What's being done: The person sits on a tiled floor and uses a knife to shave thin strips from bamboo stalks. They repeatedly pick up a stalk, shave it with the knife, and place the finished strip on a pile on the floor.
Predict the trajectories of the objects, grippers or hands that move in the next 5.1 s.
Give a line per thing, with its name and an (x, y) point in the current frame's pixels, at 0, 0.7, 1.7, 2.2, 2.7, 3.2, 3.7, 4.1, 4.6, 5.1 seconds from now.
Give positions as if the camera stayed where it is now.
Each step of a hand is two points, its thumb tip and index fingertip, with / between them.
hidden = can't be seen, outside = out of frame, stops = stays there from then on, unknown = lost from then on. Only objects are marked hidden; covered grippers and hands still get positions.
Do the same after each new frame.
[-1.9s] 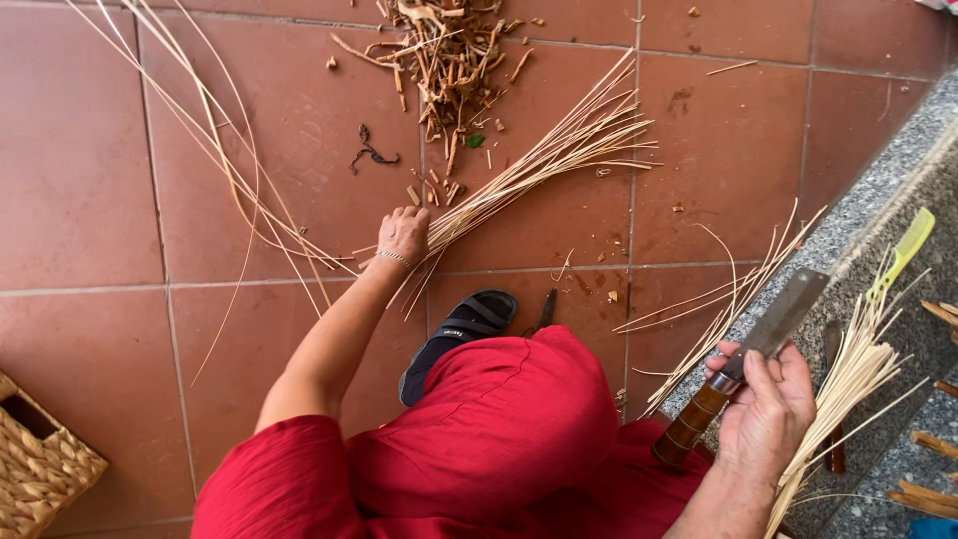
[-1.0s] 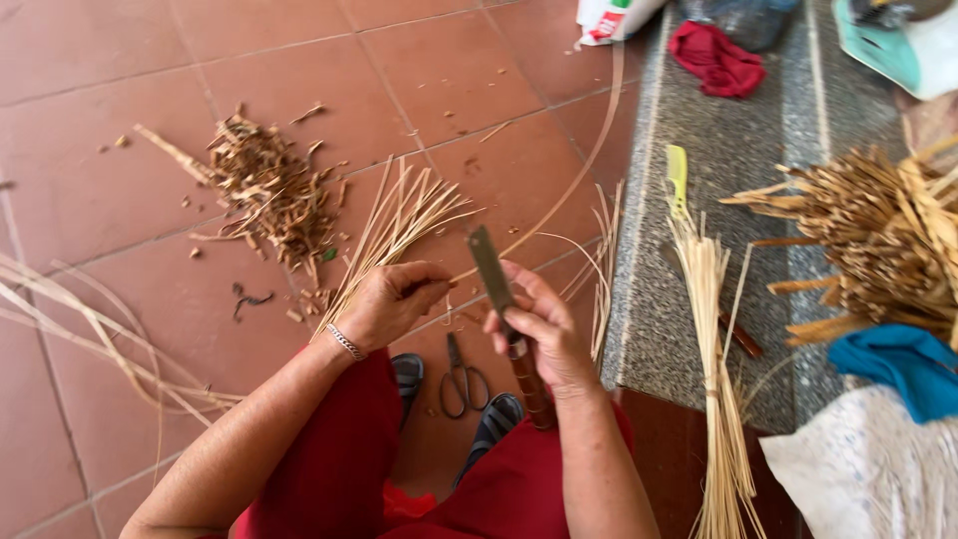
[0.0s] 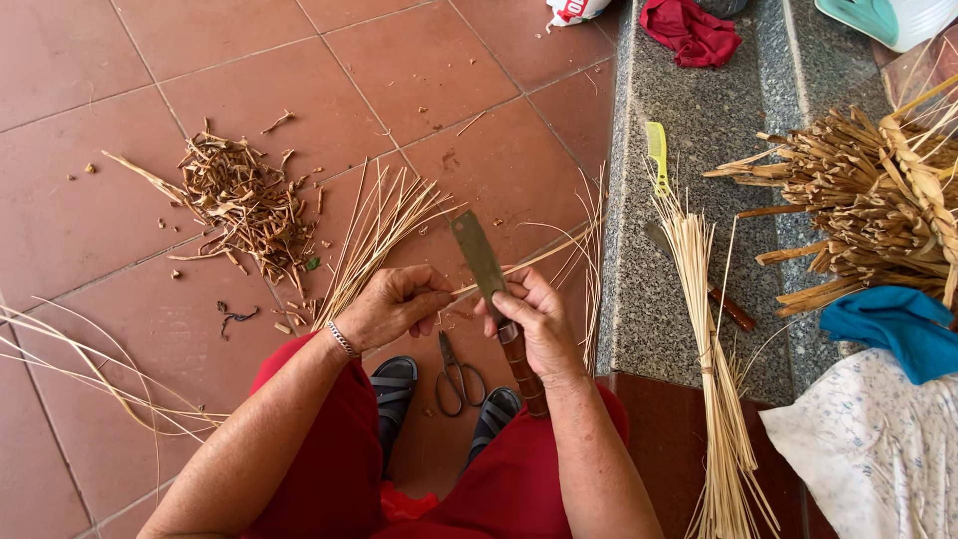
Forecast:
wooden-handled knife: (498, 311) (530, 300) (517, 293) (543, 288) (522, 293) (495, 301) (532, 297) (564, 296) (627, 303) (497, 308)
thin bamboo strip: (527, 264) (517, 270) (458, 268) (470, 265) (554, 249) (559, 247) (498, 272) (457, 275) (380, 258) (474, 278)
left hand: (446, 297)/(449, 300) (399, 291)/(405, 296) (413, 277)/(409, 275) (392, 270)/(393, 264) (435, 272)/(444, 262) (464, 284)/(470, 272) (433, 287)/(439, 282) (405, 285)/(411, 281) (385, 263)/(387, 256) (471, 276)/(476, 270)
right hand: (497, 294)/(494, 282) (534, 278)/(533, 269) (519, 271)/(523, 263) (549, 266)/(553, 260) (524, 271)/(529, 260) (496, 283)/(502, 270) (537, 277)/(540, 265) (569, 276)/(574, 268) (642, 278)/(643, 271) (495, 291)/(494, 265)

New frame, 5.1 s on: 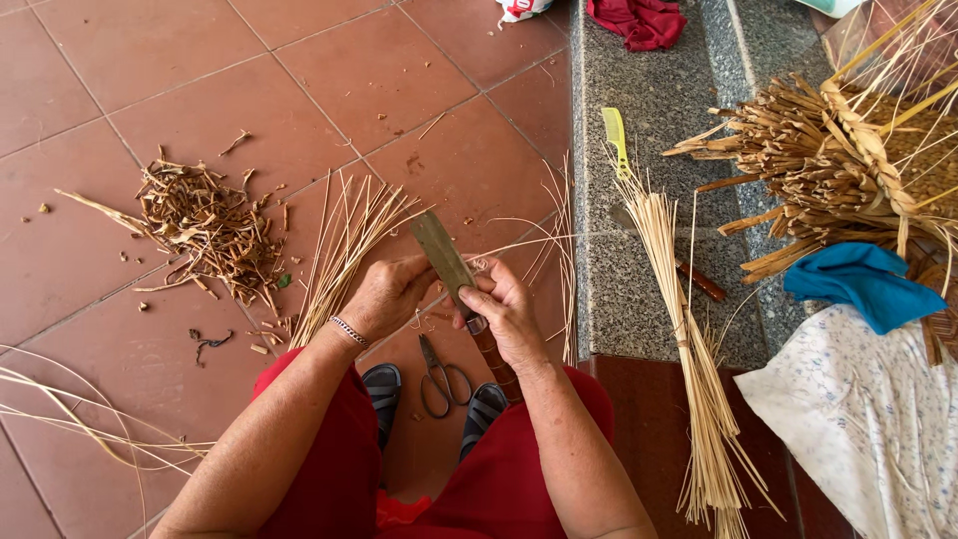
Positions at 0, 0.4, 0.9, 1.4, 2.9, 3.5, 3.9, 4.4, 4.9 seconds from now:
wooden-handled knife: (467, 304) (471, 307) (505, 296) (563, 288) (493, 300) (502, 308) (476, 310) (522, 294) (576, 286)
thin bamboo strip: (442, 277) (441, 281) (429, 285) (375, 289) (418, 232) (488, 121) (574, 220) (580, 250) (470, 251)
left hand: (438, 276)/(443, 269) (444, 283)/(444, 279) (420, 290)/(422, 288) (375, 292)/(377, 292) (404, 230)/(423, 224) (425, 250)/(426, 243) (447, 287)/(447, 290) (420, 280)/(418, 277) (346, 253)/(345, 246)
right hand: (463, 287)/(460, 262) (468, 292)/(468, 273) (506, 275)/(504, 268) (567, 268)/(570, 261) (501, 275)/(498, 251) (500, 292)/(498, 246) (470, 290)/(465, 275) (523, 272)/(521, 265) (585, 263)/(585, 258)

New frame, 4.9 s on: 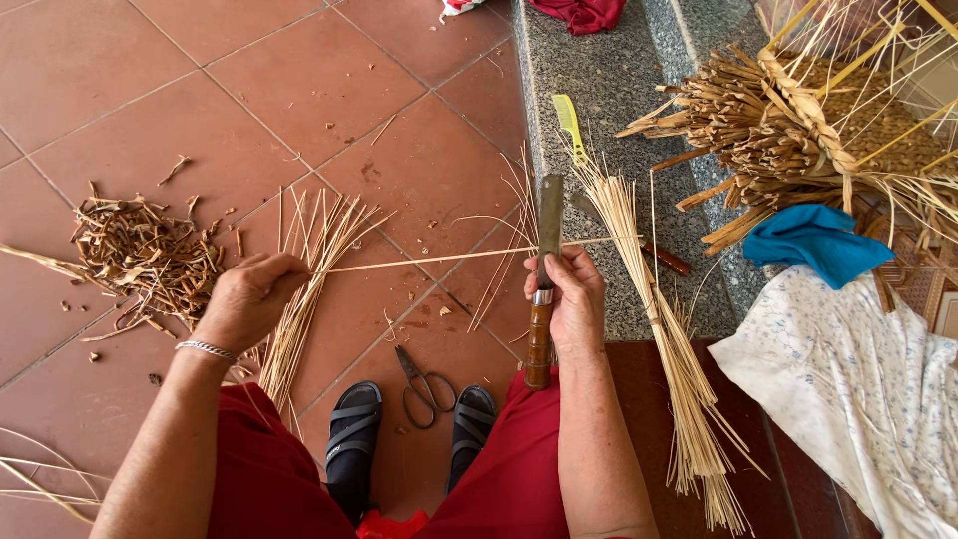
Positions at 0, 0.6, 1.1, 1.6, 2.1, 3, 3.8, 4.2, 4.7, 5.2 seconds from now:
wooden-handled knife: (545, 280) (517, 287) (461, 301) (488, 286) (453, 297) (512, 281) (543, 284) (553, 241) (562, 243) (551, 262)
thin bamboo strip: (434, 259) (365, 193) (428, 271) (396, 277) (408, 280) (352, 285) (158, 367) (61, 498) (110, 506) hidden
left hand: (305, 277)/(304, 269) (328, 267)/(327, 254) (421, 286)/(423, 279) (378, 285)/(377, 282) (401, 288)/(403, 280) (343, 294)/(343, 289) (159, 352)/(162, 342) (81, 495)/(67, 494) (61, 484)/(48, 485) (300, 414)/(296, 404)
right hand: (550, 256)/(550, 252) (522, 269)/(515, 239) (455, 282)/(453, 266) (489, 261)/(490, 253) (449, 276)/(453, 266) (514, 256)/(518, 250) (553, 242)/(542, 242) (554, 225)/(549, 213) (561, 221)/(552, 213) (543, 231)/(531, 221)

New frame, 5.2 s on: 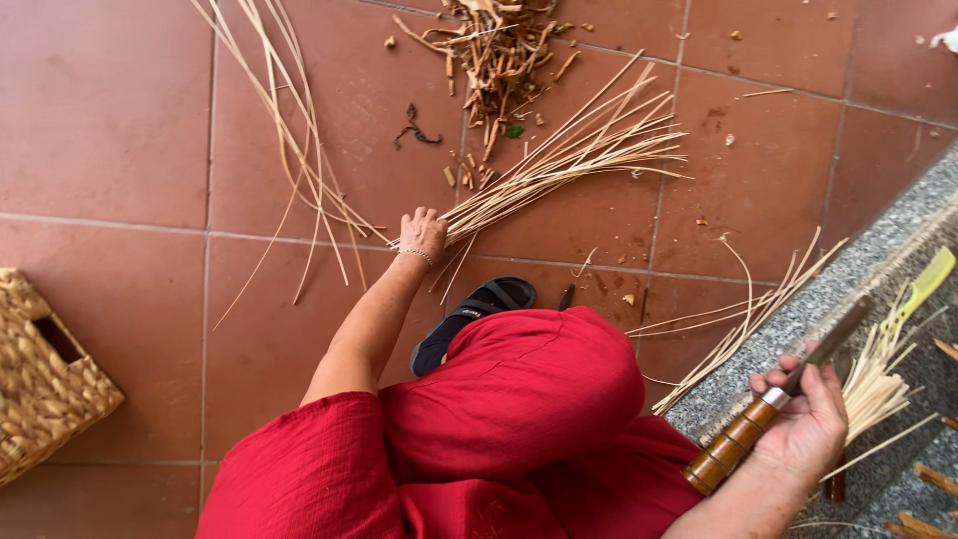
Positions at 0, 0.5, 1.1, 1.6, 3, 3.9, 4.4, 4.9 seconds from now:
wooden-handled knife: (780, 394) (765, 389) (714, 389) (709, 375) (741, 368) (742, 368) (696, 344) (704, 348)
thin bamboo strip: hidden (544, 162) (813, 257) (825, 343) (852, 357) (793, 344) (748, 319) (724, 302)
left hand: (446, 235)/(449, 224) (451, 220)/(450, 216) (634, 259)/(632, 269) (663, 294)/(650, 305) (668, 272)/(669, 269) (663, 271)/(660, 270) (705, 301)/(714, 289) (709, 280)/(695, 272)
right hand: (815, 370)/(812, 348) (795, 368)/(800, 345) (744, 370)/(765, 328) (729, 351)/(747, 324) (773, 346)/(793, 329) (773, 344)/(768, 338) (726, 323)/(723, 313) (734, 326)/(730, 314)

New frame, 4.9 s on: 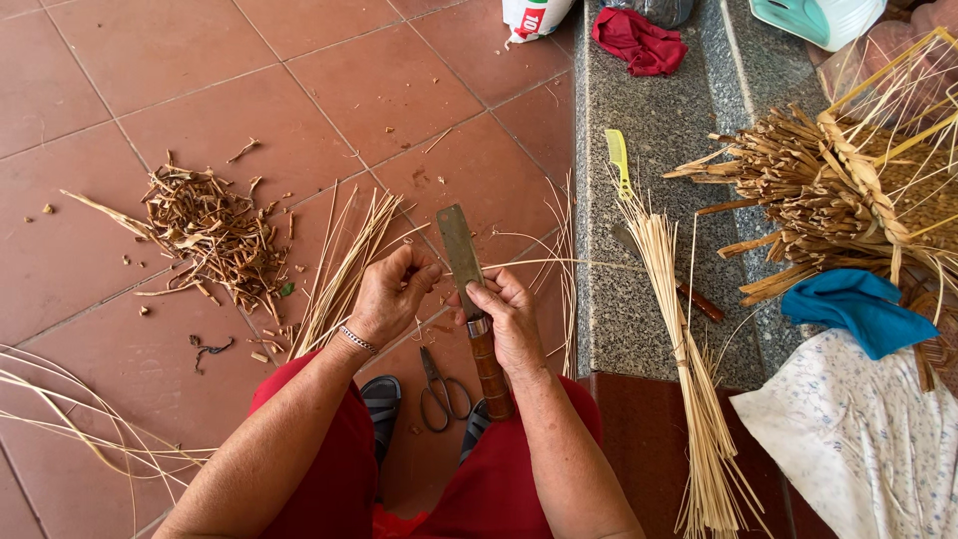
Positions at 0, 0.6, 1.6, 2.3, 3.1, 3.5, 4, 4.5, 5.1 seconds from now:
wooden-handled knife: (474, 311) (504, 302) (518, 303) (525, 303) (575, 312) (616, 315) (461, 316) (534, 301) (488, 317)
thin bamboo strip: (457, 275) (447, 277) (447, 276) (434, 283) (399, 283) (341, 269) (432, 288) (564, 257) (549, 252)
left hand: (437, 272)/(427, 275) (391, 240)/(403, 244) (410, 290)/(413, 283) (410, 294)/(410, 290) (368, 293)/(369, 284) (338, 275)/(339, 269) (422, 290)/(423, 284) (403, 300)/(403, 295) (414, 303)/(412, 300)
right hand: (473, 283)/(468, 278) (505, 272)/(504, 273) (522, 272)/(521, 269) (528, 273)/(526, 271) (585, 282)/(584, 277) (631, 285)/(630, 283) (457, 294)/(449, 268) (537, 272)/(534, 269) (486, 291)/(481, 286)

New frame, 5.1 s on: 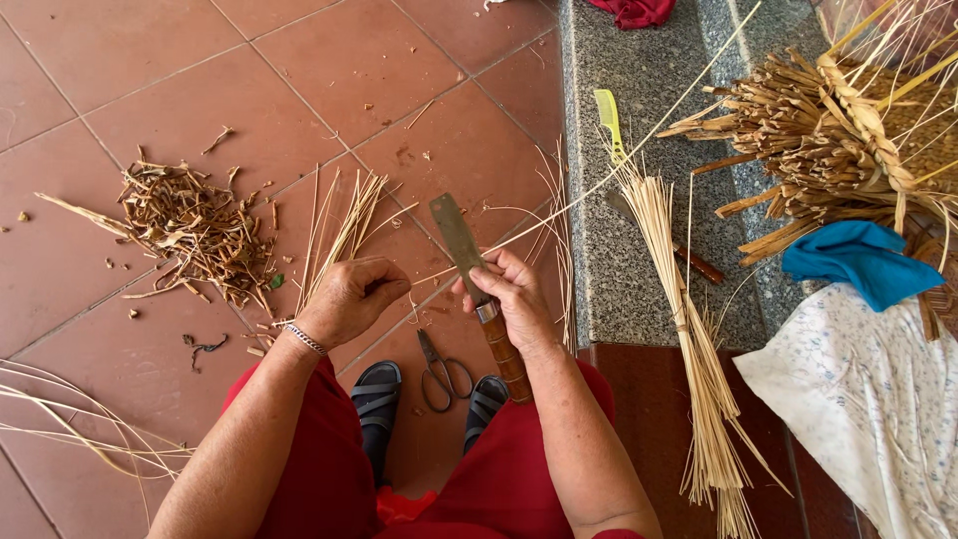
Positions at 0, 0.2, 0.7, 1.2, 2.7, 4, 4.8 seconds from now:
wooden-handled knife: (481, 296) (497, 290) (494, 288) (489, 295) (526, 287) (501, 291) (487, 303)
thin bamboo strip: (539, 225) (524, 238) (478, 256) (438, 276) (304, 314) (269, 212) (674, 172)
left hand: (403, 287)/(401, 284) (395, 288)/(391, 284) (406, 287)/(407, 279) (410, 292)/(410, 288) (393, 295)/(395, 290) (413, 238)/(417, 225) (443, 271)/(443, 265)
right hand: (477, 270)/(471, 265) (493, 262)/(488, 259) (491, 261)/(488, 260) (487, 268)/(481, 264) (527, 259)/(522, 249) (505, 258)/(498, 239) (479, 280)/(470, 246)

